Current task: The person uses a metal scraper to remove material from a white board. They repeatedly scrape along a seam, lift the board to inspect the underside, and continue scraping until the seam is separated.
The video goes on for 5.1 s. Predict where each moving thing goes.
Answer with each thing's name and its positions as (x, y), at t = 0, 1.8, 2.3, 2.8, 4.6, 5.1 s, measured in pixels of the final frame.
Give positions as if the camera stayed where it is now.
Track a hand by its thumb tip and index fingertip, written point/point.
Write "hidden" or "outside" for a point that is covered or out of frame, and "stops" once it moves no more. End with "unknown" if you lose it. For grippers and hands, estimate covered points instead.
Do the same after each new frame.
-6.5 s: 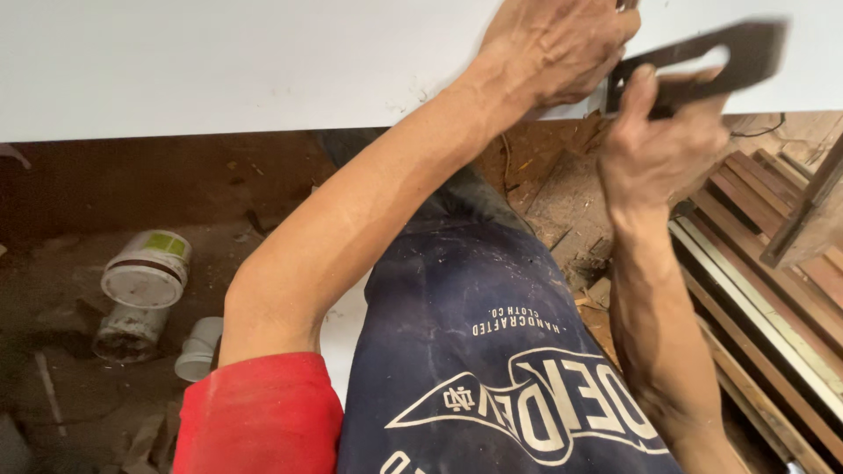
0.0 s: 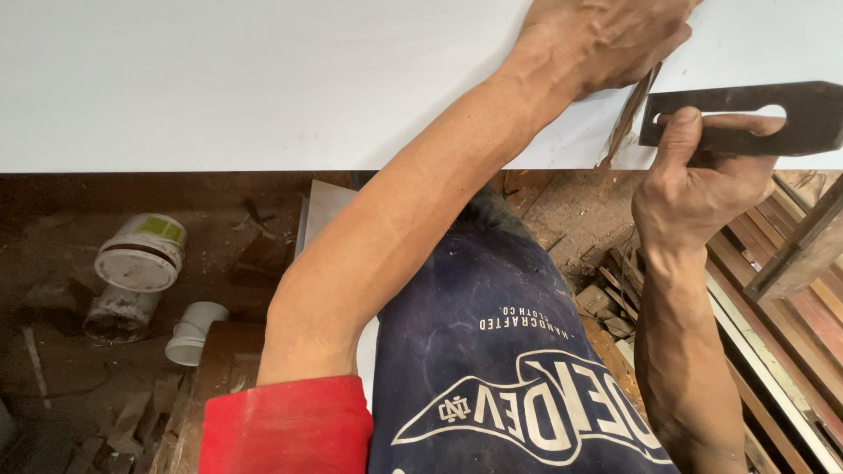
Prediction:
flat slotted metal scraper blade: (744, 118) outside (811, 8) (770, 13) outside outside
right hand: (696, 121)/(703, 116) (751, 6)/outside (743, 21)/(760, 10) (727, 20)/(739, 16) outside outside

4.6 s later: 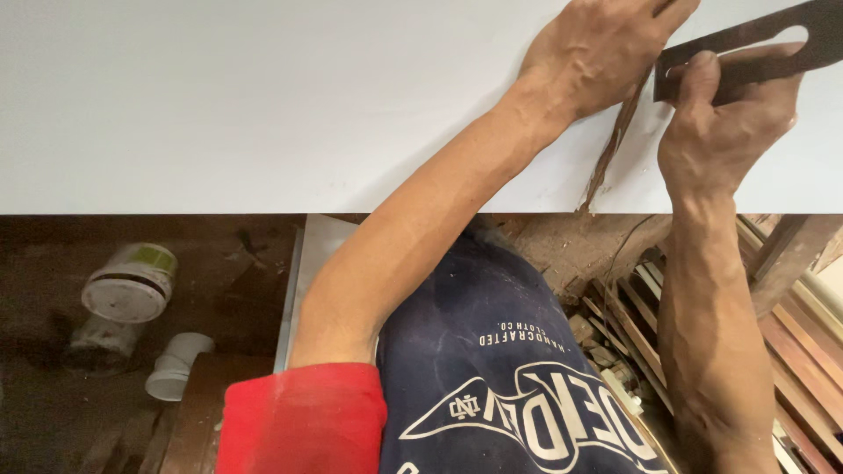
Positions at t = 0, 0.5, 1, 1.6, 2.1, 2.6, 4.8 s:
flat slotted metal scraper blade: (753, 54) (751, 54) (741, 60) (774, 43) (765, 37) (757, 31) (736, 59)
left hand: (645, 25)/outside (654, 20)/outside (647, 23)/outside (628, 33)/outside (637, 30)/outside (637, 22)/outside unknown
right hand: (712, 65)/(731, 47) (713, 66)/(727, 52) (695, 78)/(711, 65) (718, 56)/(737, 44) (720, 47)/(742, 24) (718, 47)/(735, 27) (705, 68)/(716, 47)

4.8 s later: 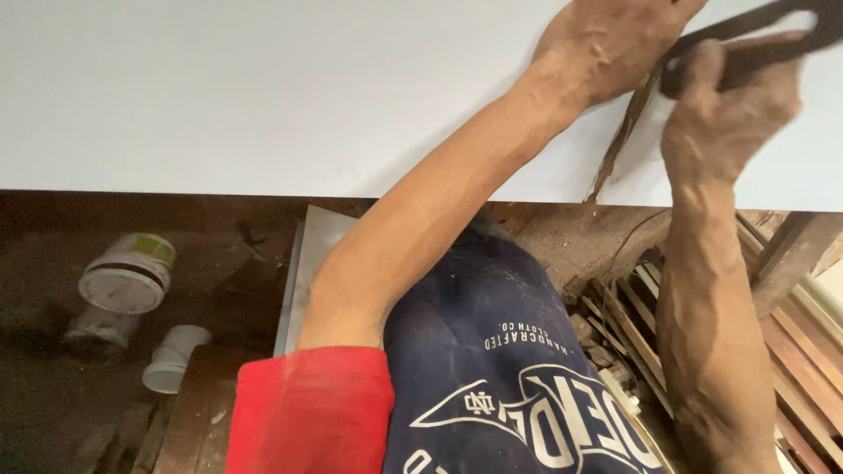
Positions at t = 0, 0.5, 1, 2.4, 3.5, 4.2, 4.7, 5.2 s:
flat slotted metal scraper blade: (755, 45) (763, 59) (780, 43) (715, 138) (701, 147) (704, 146) (702, 185) (675, 173)
right hand: (722, 54)/(734, 32) (719, 68)/(740, 51) (729, 50)/(736, 41) (676, 137)/(685, 130) (665, 156)/(683, 141) (665, 151)/(682, 141) (664, 187)/(672, 177) (642, 169)/(653, 171)

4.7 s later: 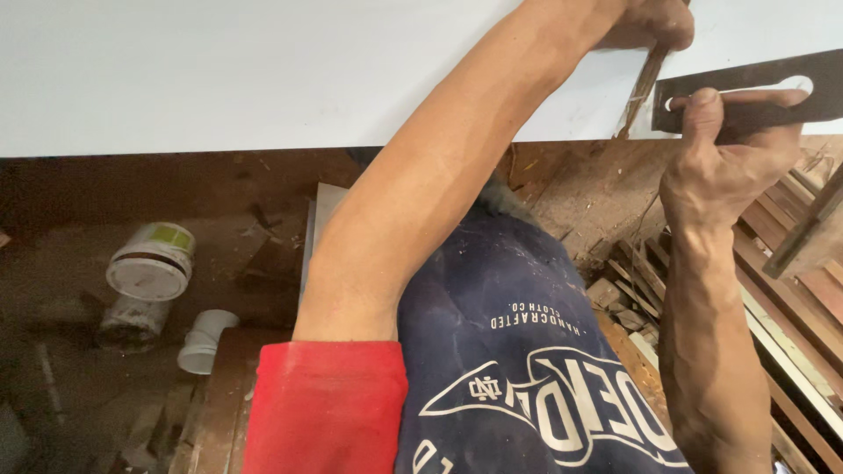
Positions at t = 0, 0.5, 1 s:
flat slotted metal scraper blade: (756, 96) (719, 90) (730, 111)
left hand: (665, 36)/(650, 36) (666, 44)/(652, 39) (667, 53)/(654, 44)
right hand: (707, 104)/(717, 92) (678, 89)/(691, 92) (688, 114)/(700, 120)

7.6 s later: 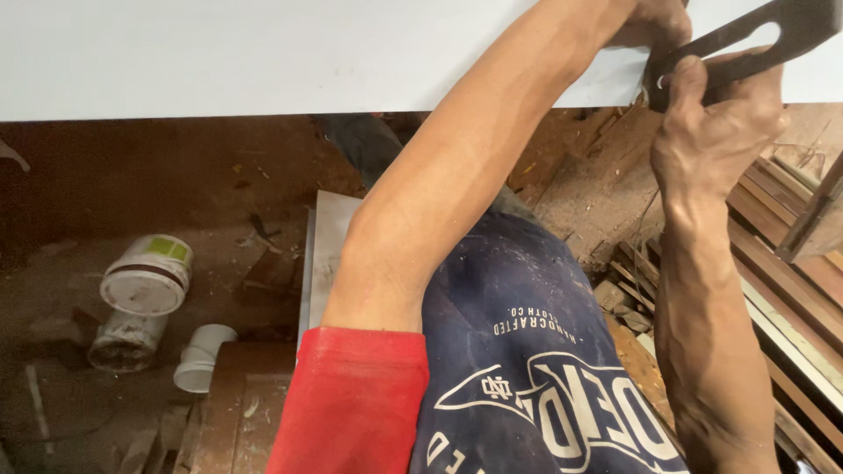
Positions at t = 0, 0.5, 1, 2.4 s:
flat slotted metal scraper blade: (744, 50) (759, 85) (796, 130) outside
right hand: (706, 59)/(717, 46) (719, 84)/(716, 88) (746, 125)/(737, 127) outside

